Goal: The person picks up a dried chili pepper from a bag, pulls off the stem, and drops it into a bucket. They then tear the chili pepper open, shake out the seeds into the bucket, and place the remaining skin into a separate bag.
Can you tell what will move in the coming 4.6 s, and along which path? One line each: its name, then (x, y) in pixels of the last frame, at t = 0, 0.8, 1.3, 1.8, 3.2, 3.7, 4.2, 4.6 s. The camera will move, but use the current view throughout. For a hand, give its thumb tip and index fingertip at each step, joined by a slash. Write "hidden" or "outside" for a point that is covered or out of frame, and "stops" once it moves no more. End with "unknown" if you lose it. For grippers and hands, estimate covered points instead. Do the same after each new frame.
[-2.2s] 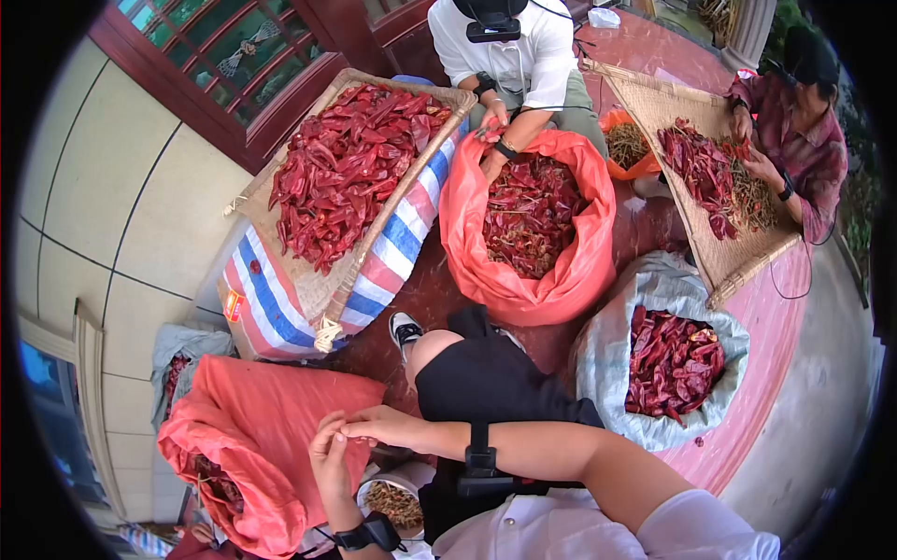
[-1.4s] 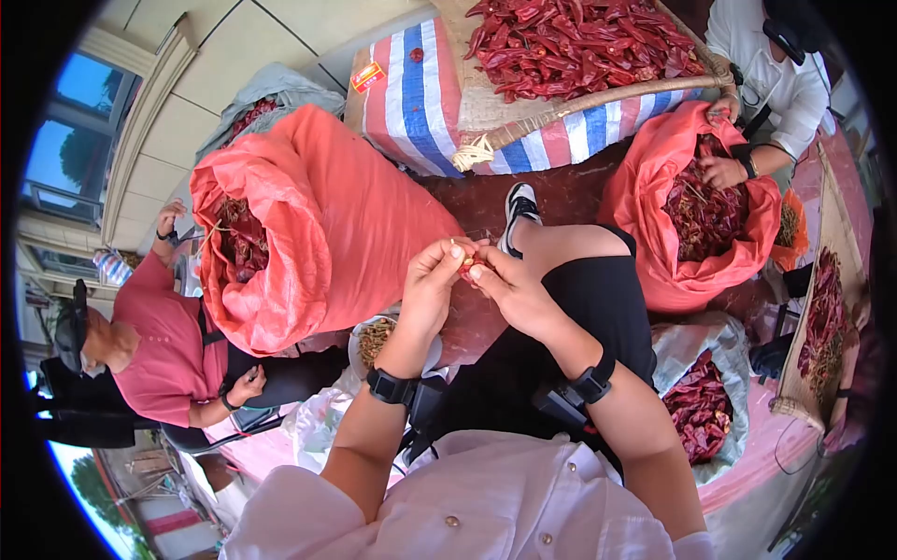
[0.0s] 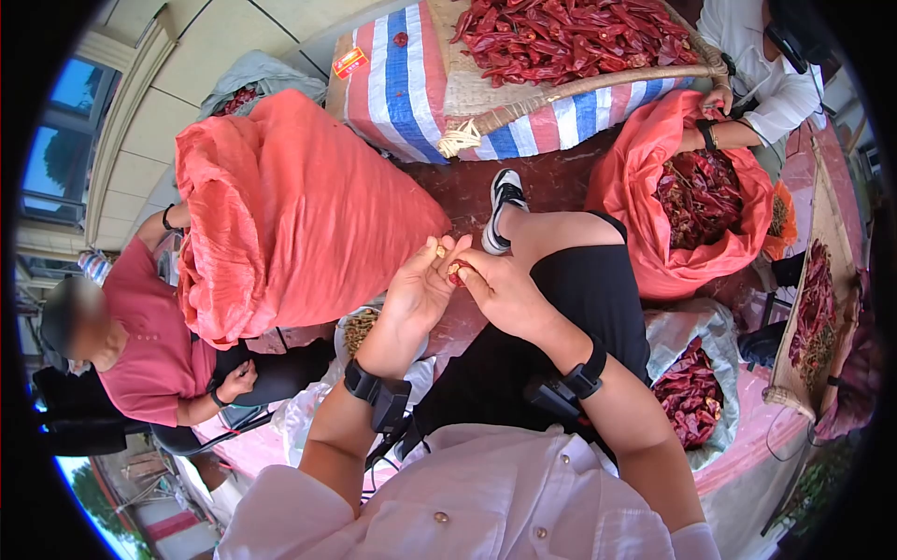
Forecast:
dried red chili pepper: (455, 273) (472, 271) (473, 265) (581, 240) hidden hidden hidden hidden
left hand: (428, 239)/(440, 242) (340, 330)/(353, 344) (378, 311)/(382, 311) (398, 305)/(400, 302) (399, 294)/(401, 291) (400, 296)/(405, 292) (431, 295)/(434, 292) (439, 308)/(439, 309)
right hand: (465, 273)/(460, 270) (470, 245)/(462, 266) (475, 243)/(468, 263) (607, 192)/(558, 216) (742, 293)/(732, 279) (487, 255)/(465, 245) (506, 247)/(493, 246) (504, 245)/(490, 246)

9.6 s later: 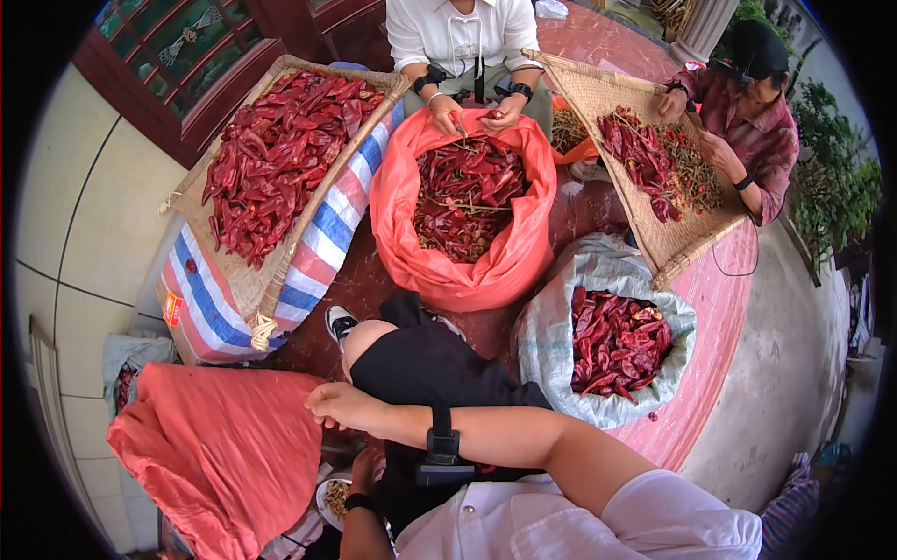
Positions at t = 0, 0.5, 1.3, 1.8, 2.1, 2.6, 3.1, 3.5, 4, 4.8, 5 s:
left hand: (375, 448)/(378, 447) (375, 448)/(378, 446) (372, 446)/(375, 443) (244, 306)/(240, 288) (370, 213)/(360, 204) (390, 224)/(381, 219) (383, 212)/(372, 208) (388, 205)/(378, 204) (408, 206)/(410, 202) (416, 196)/(411, 199) (416, 196)/(411, 198)
right hand: (313, 407)/(308, 411) (312, 408)/(308, 412) (313, 407)/(309, 411) (289, 402)/(272, 400) (470, 301)/(453, 293) (445, 290)/(441, 260) (394, 257)/(395, 234) (388, 274)/(379, 263) (496, 258)/(518, 254) (497, 203)/(499, 160) (505, 216)/(504, 192)

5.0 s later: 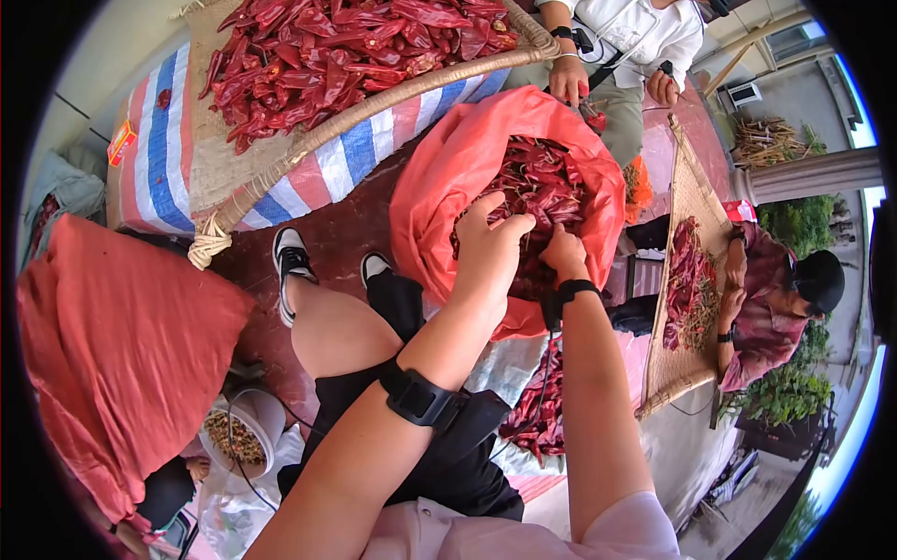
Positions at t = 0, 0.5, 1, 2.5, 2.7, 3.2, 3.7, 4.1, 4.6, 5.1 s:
open red sack of chilies: (507, 204) (514, 209) (513, 216) (510, 207) (510, 205) (522, 209) (515, 210) (516, 213) (520, 210) (529, 218)
right hand: (545, 251)/(558, 226) (498, 252)/(516, 237) (544, 294)/(551, 293) (544, 251)/(547, 255) (537, 252)/(553, 250) (526, 217)/(529, 213) (543, 253)/(529, 258) (529, 249)/(510, 265) (565, 201)/(536, 203) (556, 232)/(525, 234)

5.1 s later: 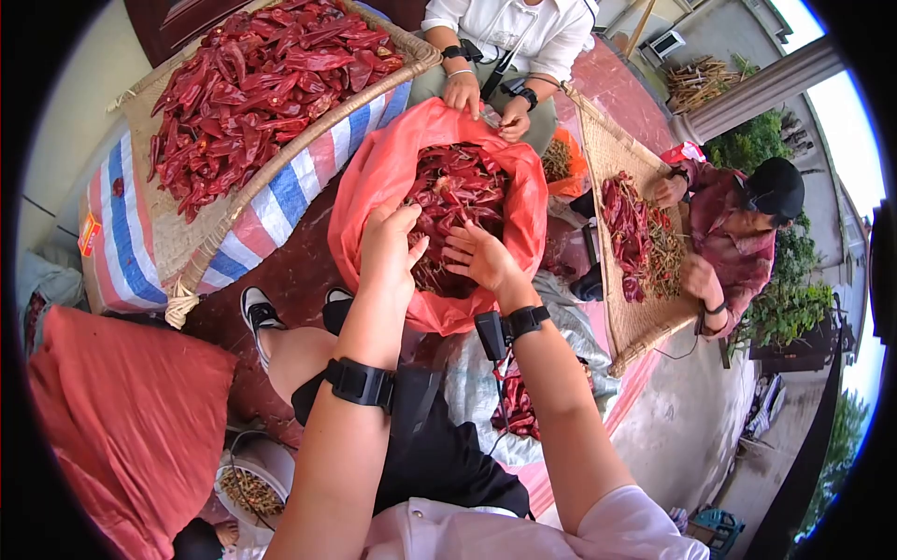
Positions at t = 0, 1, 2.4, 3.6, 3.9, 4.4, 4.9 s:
dried red chili pepper: hidden hidden (551, 423) (528, 397) (529, 388) (526, 378) (523, 374)
left hand: (417, 209)/(404, 195) (440, 241)/(431, 228) (546, 409)/(542, 405) (525, 388)/(517, 385) (520, 377)/(518, 375) (516, 358)/(521, 364) (516, 349)/(514, 357)
right hand: (472, 219)/(450, 230) (490, 273)/(492, 263) (534, 431)/(548, 402) (521, 402)/(523, 381) (521, 394)/(517, 387) (521, 391)/(519, 375) (524, 379)/(514, 385)

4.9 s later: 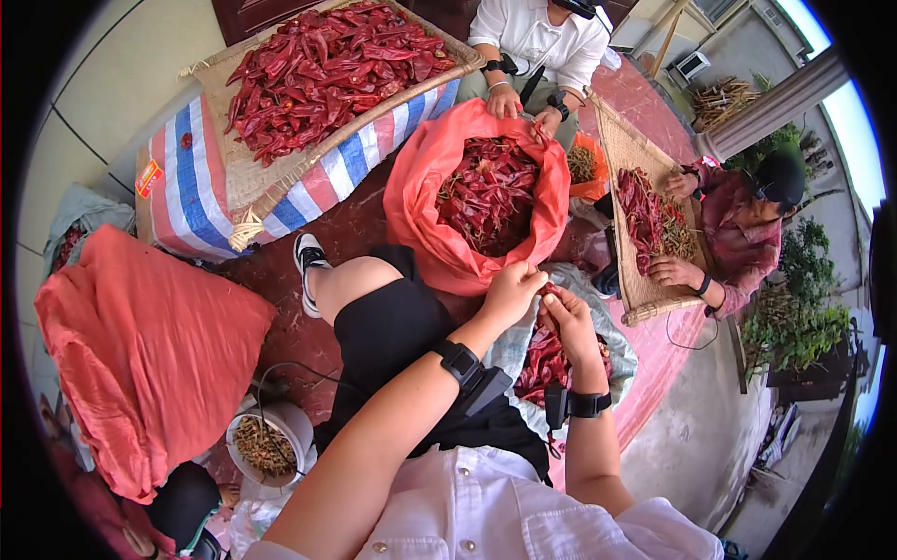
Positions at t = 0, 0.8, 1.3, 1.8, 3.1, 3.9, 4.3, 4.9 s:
dried red chili pepper: (548, 294) (531, 281) (520, 285) (534, 290) (536, 288) (531, 296) (525, 285) (553, 295)
left hand: (542, 273)/(540, 283) (526, 253)/(525, 265) (511, 254)/(520, 262) (527, 249)/(536, 259) (530, 247)/(545, 252) (532, 258)/(539, 258) (524, 250)/(534, 251) (512, 247)/(521, 247)
right hand: (549, 294)/(540, 302) (543, 269)/(529, 274) (531, 268)/(519, 288) (550, 258)/(525, 262) (541, 268)/(526, 271) (541, 269)/(528, 267) (533, 270)/(526, 257) (560, 287)/(548, 284)

